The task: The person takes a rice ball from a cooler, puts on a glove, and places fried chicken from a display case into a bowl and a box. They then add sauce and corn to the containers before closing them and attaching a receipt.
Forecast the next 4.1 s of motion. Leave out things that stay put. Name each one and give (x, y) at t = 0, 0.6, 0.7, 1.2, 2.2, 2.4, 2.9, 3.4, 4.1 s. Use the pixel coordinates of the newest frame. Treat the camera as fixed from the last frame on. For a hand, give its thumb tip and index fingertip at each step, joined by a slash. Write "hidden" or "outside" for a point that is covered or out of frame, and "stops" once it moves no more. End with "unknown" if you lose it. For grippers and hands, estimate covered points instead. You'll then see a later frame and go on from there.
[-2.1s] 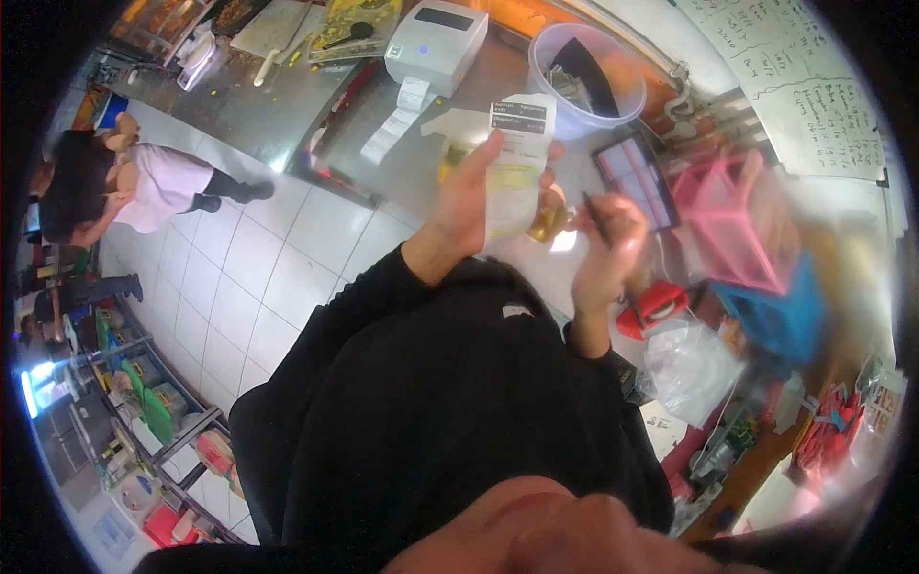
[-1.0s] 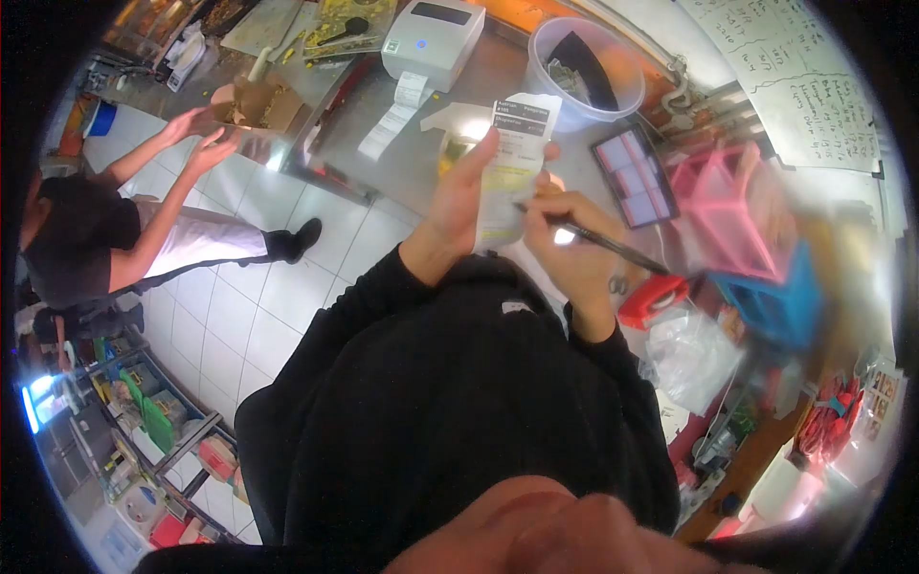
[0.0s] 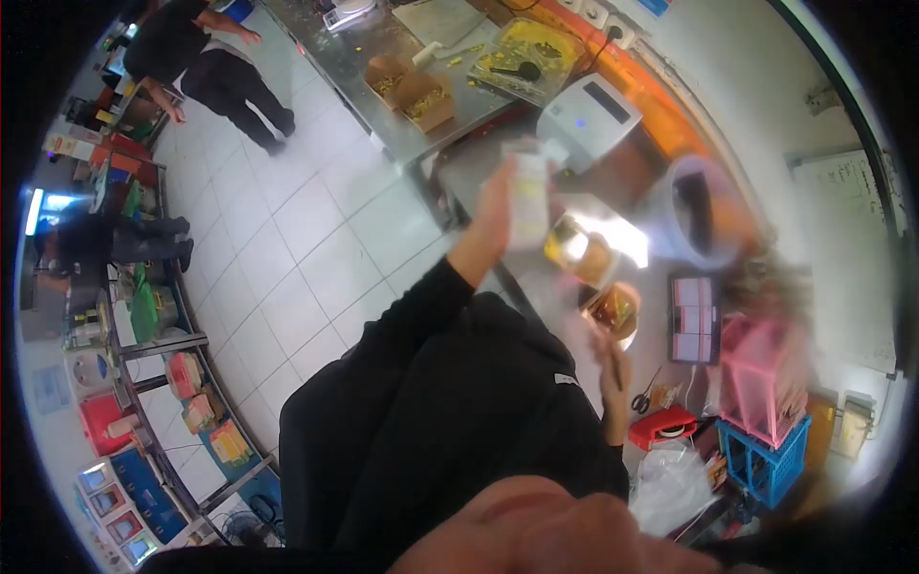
long receipt with yellow highlights: (527, 194) (523, 166) (533, 173) (659, 255) (749, 427) (743, 432) (744, 441) (754, 453) (646, 422)
black pen: (616, 362) (621, 389) (622, 393) (625, 408) hidden hidden hidden hidden hidden
clear plastic bag: hidden hidden hidden hidden hidden hidden hidden (683, 508) (669, 490)
left hand: (508, 157)/(543, 152) (507, 123)/(551, 119) (519, 127)/(563, 127) (652, 212)/(682, 231) (765, 402)/(771, 393) (758, 405)/(764, 399) (760, 418)/(764, 419) (755, 454)/(773, 428) (637, 427)/(650, 415)
right hand: (602, 348)/(601, 334) (560, 378)/(554, 376) (560, 379)/(556, 379) (617, 402)/(613, 394) (754, 456)/(758, 462) (752, 449)/(758, 452) (752, 449)/(757, 450) (745, 458)/(744, 464) (678, 396)/(682, 395)

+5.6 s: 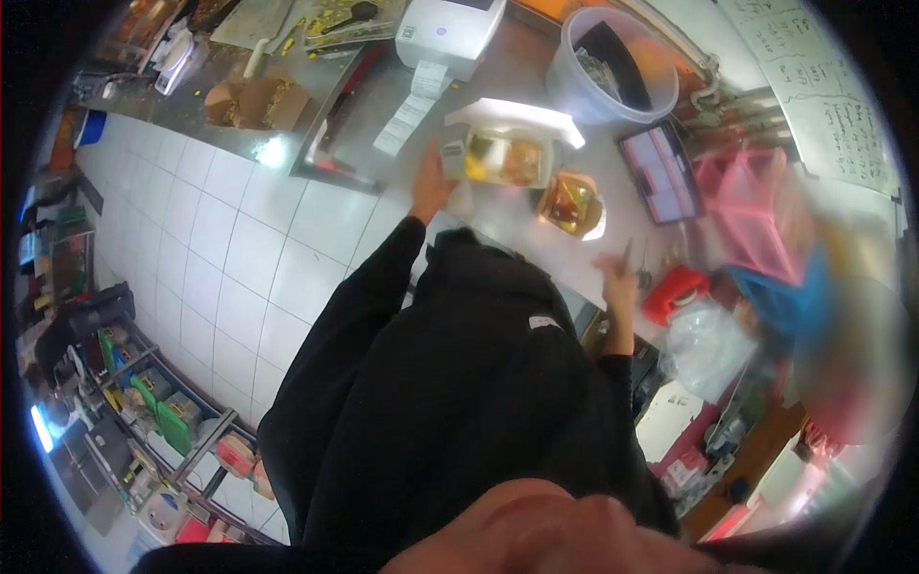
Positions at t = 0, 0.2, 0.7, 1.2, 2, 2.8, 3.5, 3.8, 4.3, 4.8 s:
long receipt with yellow highlights: (454, 161) (454, 158) (465, 178) stops
small brown paper food box: (570, 204) (570, 204) (570, 204) (568, 201) (593, 256) (583, 259) (578, 259) (581, 260) (577, 258) (574, 257)
left hand: (456, 179)/(431, 138) (466, 177)/(440, 137) (520, 248)/(510, 248) (569, 226)/(564, 224) (584, 263)/(595, 243) (578, 258)/(580, 237) (577, 253)/(577, 238) stops
right hand: (605, 256)/(602, 257) (662, 267)/(645, 270) (720, 290)/(718, 296) (626, 330)/(610, 311) (611, 255)/(625, 236) (583, 258)/(584, 241) (580, 255)/(578, 249) (584, 255)/(581, 252) (582, 250)/(583, 244) (582, 244)/(586, 241)

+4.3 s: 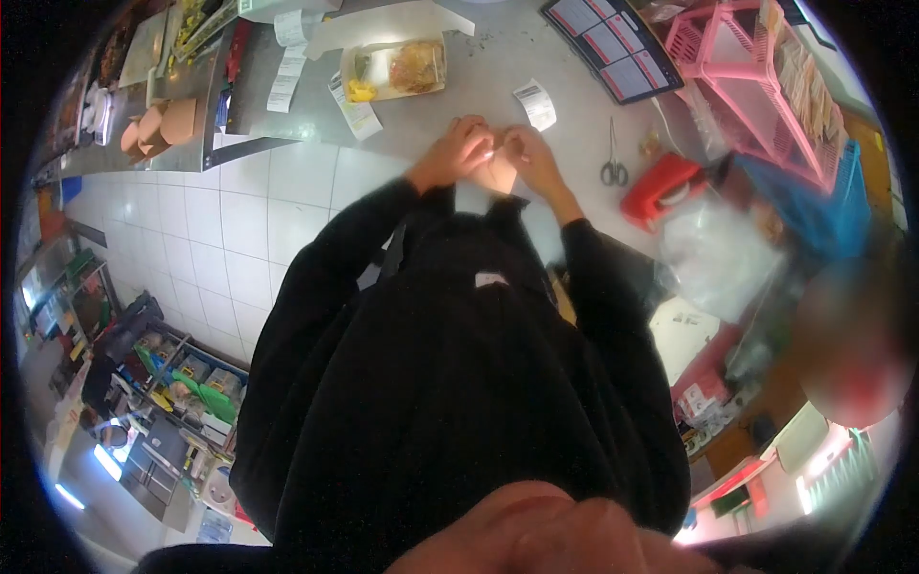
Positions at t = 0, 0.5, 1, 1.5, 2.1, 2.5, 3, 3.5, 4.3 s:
small brown paper food box: (495, 162) (493, 161) (496, 160) (498, 159) (499, 162) (525, 166) stops
short white order slip: (534, 105) (534, 105) (534, 105) (534, 105) (534, 105) (545, 105) (532, 162) stops
left hand: (490, 151)/(488, 139) (494, 152)/(497, 138) (491, 148)/(497, 141) (493, 147)/(499, 136) (491, 182)/(505, 134) (515, 192)/(535, 138) (527, 189)/(539, 150) (523, 195)/(542, 149) (525, 188)/(531, 140)
right hand: (501, 150)/(505, 142) (504, 142)/(509, 138) (491, 160)/(504, 142) (498, 158)/(503, 140) (518, 134)/(527, 122) (554, 110)/(564, 93) (586, 184)/(592, 181) (667, 212)/(661, 214) (543, 185)/(547, 184)

